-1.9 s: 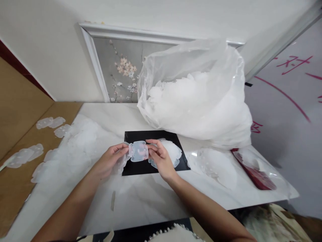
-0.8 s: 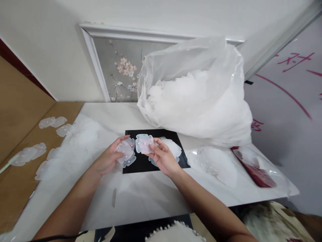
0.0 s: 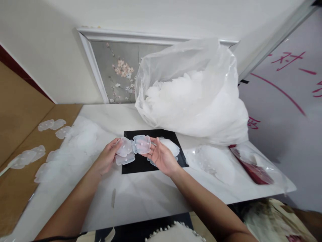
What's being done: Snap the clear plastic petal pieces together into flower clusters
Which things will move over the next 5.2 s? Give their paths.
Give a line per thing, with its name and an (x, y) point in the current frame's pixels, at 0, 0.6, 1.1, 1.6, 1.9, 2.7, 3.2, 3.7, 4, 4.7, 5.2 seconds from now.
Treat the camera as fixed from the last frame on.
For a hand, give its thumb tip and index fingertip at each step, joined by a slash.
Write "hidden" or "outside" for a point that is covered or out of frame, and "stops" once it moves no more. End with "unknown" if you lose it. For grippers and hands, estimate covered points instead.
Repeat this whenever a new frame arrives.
stack of clear plastic petals: (142, 144) (132, 147) (144, 148) (150, 149) (150, 149) (135, 151) (150, 152) (150, 152) (149, 152) hidden hidden
clear plastic petal piece: (124, 149) (134, 161) (130, 151) (123, 146) (123, 144) (127, 166) (125, 147) (126, 144) (125, 143) (127, 145) (131, 148)
left hand: (126, 141)/(126, 144) (133, 159)/(133, 143) (132, 157)/(133, 146) (126, 146)/(121, 132) (125, 143)/(122, 133) (130, 162)/(133, 139) (125, 147)/(122, 133) (122, 142)/(120, 131) (120, 141)/(119, 131) (123, 143)/(122, 133) (126, 147)/(127, 136)
right hand: (157, 136)/(146, 139) (141, 158)/(141, 145) (150, 141)/(151, 147) (156, 134)/(148, 136) (156, 134)/(148, 139) (140, 157)/(136, 156) (151, 141)/(151, 144) (152, 141)/(154, 147) (151, 141)/(156, 148) (214, 153)/(219, 156) (148, 160)/(140, 152)

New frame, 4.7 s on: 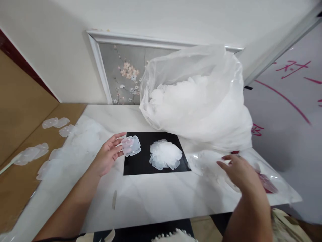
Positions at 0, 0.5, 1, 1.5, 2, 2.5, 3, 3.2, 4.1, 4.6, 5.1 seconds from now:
clear plastic petal piece: (131, 146) (135, 149) (139, 152) (141, 151) (142, 151) (141, 151) hidden hidden hidden hidden hidden
clear plastic petal piece: hidden hidden hidden hidden (124, 148) (130, 147) (133, 143) (134, 143) (142, 148) (143, 146) hidden
clear plastic petal piece: hidden hidden hidden hidden hidden hidden hidden hidden hidden (103, 143) (129, 148)
left hand: (127, 144)/(127, 133) (131, 147)/(132, 137) (99, 146)/(106, 139) (103, 144)/(106, 143) (129, 143)/(123, 144) (130, 144)/(130, 140) (121, 136)/(130, 136) (120, 136)/(131, 136) (102, 150)/(111, 143) (109, 140)/(106, 143) (124, 144)/(130, 139)
right hand: (219, 159)/(223, 161) (151, 161)/(143, 153) (148, 147)/(150, 150) (150, 147)/(150, 148) (149, 147)/(149, 149) (149, 147)/(147, 148) (155, 148)/(158, 154) (154, 147)/(164, 158) (149, 147)/(151, 145) (151, 148)/(151, 143) (161, 141)/(157, 149)

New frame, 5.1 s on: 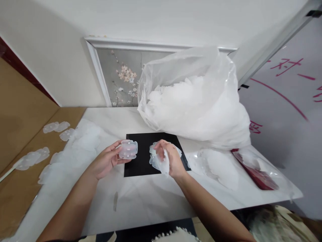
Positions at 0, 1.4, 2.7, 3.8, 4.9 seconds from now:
stack of clear plastic petals: (161, 162) (163, 170) (159, 166) (159, 174) (158, 173)
clear plastic petal piece: (128, 150) (142, 150) hidden hidden hidden
small bunch of clear plastic petals: hidden (92, 142) (129, 160) (123, 169) (122, 168)
left hand: (124, 146)/(129, 141) (98, 149)/(98, 147) (135, 152)/(136, 148) (133, 151)/(133, 155) (130, 150)/(131, 155)
right hand: (159, 141)/(156, 150) (151, 146)/(152, 149) (148, 147)/(145, 146) (143, 154)/(146, 160) (143, 154)/(144, 160)

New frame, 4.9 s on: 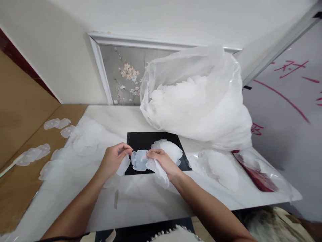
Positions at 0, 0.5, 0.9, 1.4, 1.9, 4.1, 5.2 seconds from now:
stack of clear plastic petals: (159, 172) (161, 165) (163, 165) (159, 172) (160, 170) (137, 155) (125, 148)
small bunch of clear plastic petals: (123, 166) (123, 170) (124, 174) (125, 178) (124, 182) hidden hidden
right hand: (145, 153)/(146, 159) (152, 146)/(154, 152) (154, 144)/(157, 151) (148, 154)/(143, 144) (148, 147)/(150, 153) (140, 156)/(142, 153) (153, 140)/(151, 139)

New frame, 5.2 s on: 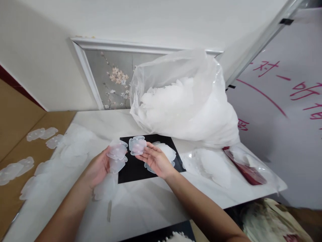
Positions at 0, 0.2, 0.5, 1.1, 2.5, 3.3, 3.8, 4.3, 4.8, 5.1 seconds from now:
stack of clear plastic petals: (117, 156) (116, 157) (116, 157) (120, 159) (149, 146) (135, 158) (130, 169) (134, 169) (150, 173) (150, 173)
clear plastic petal piece: (105, 189) (105, 189) (105, 189) (105, 189) (105, 189) (105, 189) (105, 189) (105, 189) (115, 158) (121, 154)
left hand: (113, 147)/(122, 146) (112, 146)/(122, 146) (112, 146)/(122, 147) (112, 145)/(126, 149) (108, 144)/(126, 145) (104, 143)/(126, 142) unknown
right hand: (145, 146)/(144, 145) (146, 143)/(143, 145) (148, 141)/(140, 146) (144, 149)/(142, 142) (157, 140)/(157, 141) (138, 153)/(140, 158) (141, 167)/(139, 177) (141, 166)/(141, 172) (146, 164)/(148, 167) (138, 159)/(149, 161)

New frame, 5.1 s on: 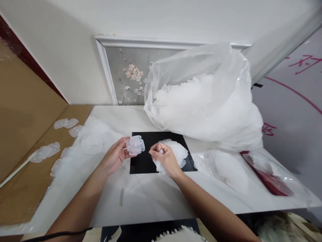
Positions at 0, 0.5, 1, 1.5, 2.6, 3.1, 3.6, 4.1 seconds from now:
stack of clear plastic petals: (161, 165) (155, 159) (159, 164) (161, 163) (155, 162) (149, 164) (163, 168) (161, 166)
clear plastic petal piece: (135, 145) (137, 147) (146, 149) (145, 149) hidden hidden hidden hidden
clear plastic petal piece: hidden hidden hidden (112, 138) (133, 148) (136, 152) (143, 149) (147, 152)
left hand: (128, 138)/(131, 139) (124, 136)/(133, 141) (105, 141)/(105, 135) (114, 135)/(114, 138) (121, 134)/(136, 136) (125, 136)/(140, 140) (103, 143)/(101, 139) (125, 138)/(129, 137)
right hand: (150, 151)/(160, 154) (150, 153)/(144, 143) (149, 147)/(148, 146) (152, 146)/(147, 143) (149, 154)/(146, 151) (146, 154)/(142, 155) (152, 151)/(149, 146) (153, 148)/(151, 147)

